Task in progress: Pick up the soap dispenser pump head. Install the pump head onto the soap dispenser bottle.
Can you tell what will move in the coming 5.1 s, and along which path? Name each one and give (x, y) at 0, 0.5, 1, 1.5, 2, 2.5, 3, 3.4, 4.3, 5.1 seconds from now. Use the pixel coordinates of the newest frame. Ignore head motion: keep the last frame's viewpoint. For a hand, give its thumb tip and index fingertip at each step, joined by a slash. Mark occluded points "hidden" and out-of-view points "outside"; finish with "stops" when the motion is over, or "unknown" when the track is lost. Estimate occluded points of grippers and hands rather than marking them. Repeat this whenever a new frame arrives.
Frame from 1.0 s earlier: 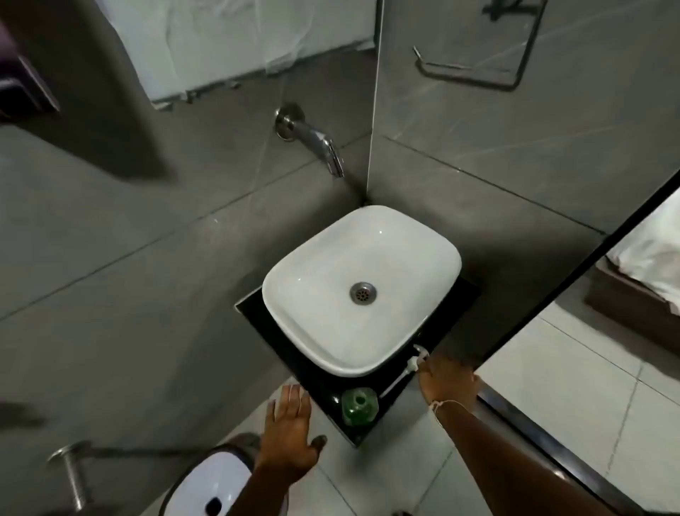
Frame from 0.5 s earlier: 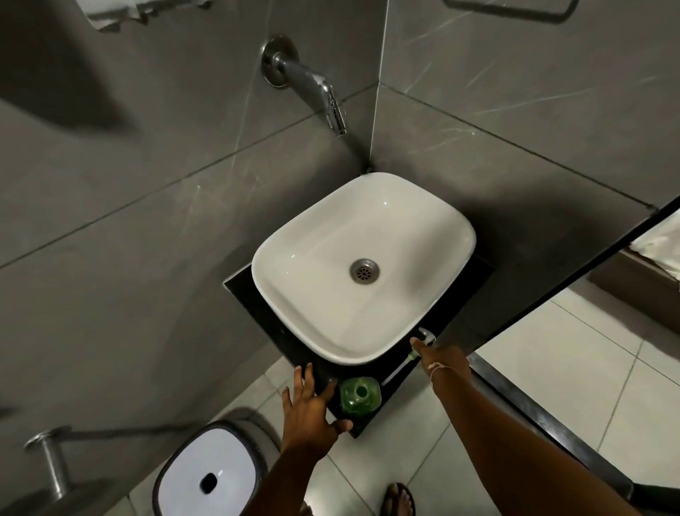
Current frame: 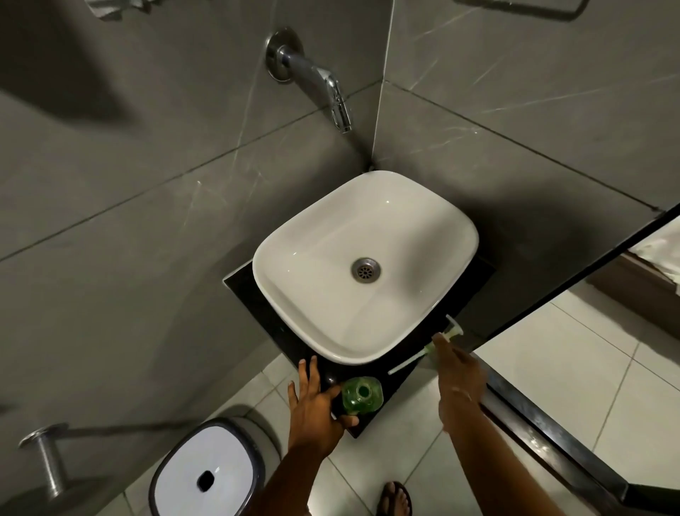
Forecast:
white soap pump head with tube: (442, 339) (392, 373) (362, 387) (366, 385) (369, 389) stops
left hand: (358, 419)/(347, 387) (358, 418)/(348, 382) (354, 419)/(348, 385) (350, 418)/(345, 393) (346, 415)/(342, 393) (351, 418)/(346, 387) (347, 418)/(344, 386) (348, 418)/(344, 387) (343, 418)/(344, 390) (348, 419)/(344, 388)
right hand: (437, 333)/(435, 350) (383, 393)/(398, 373) (357, 400)/(372, 385) (343, 395)/(369, 394) (338, 394)/(371, 377) (345, 400)/(359, 376) (349, 403)/(358, 382) (348, 403)/(360, 384) (339, 401)/(364, 387) (354, 401)/(357, 378)

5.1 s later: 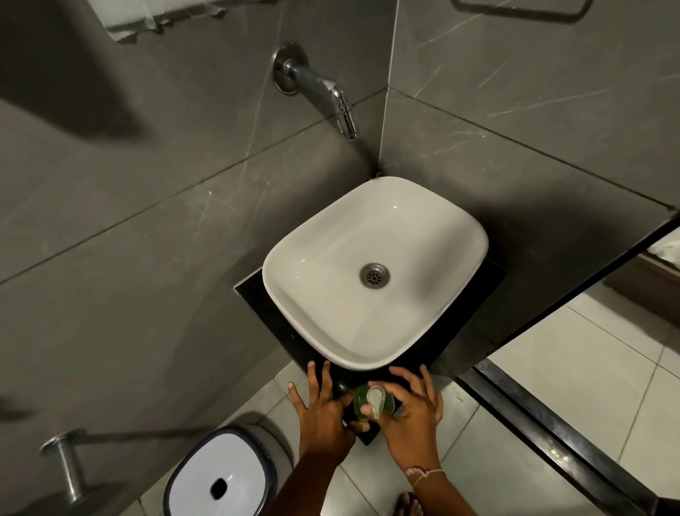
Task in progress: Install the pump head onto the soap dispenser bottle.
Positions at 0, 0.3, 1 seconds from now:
right hand: (364, 407)/(367, 384) (352, 410)/(378, 399) (374, 392)/(375, 386)

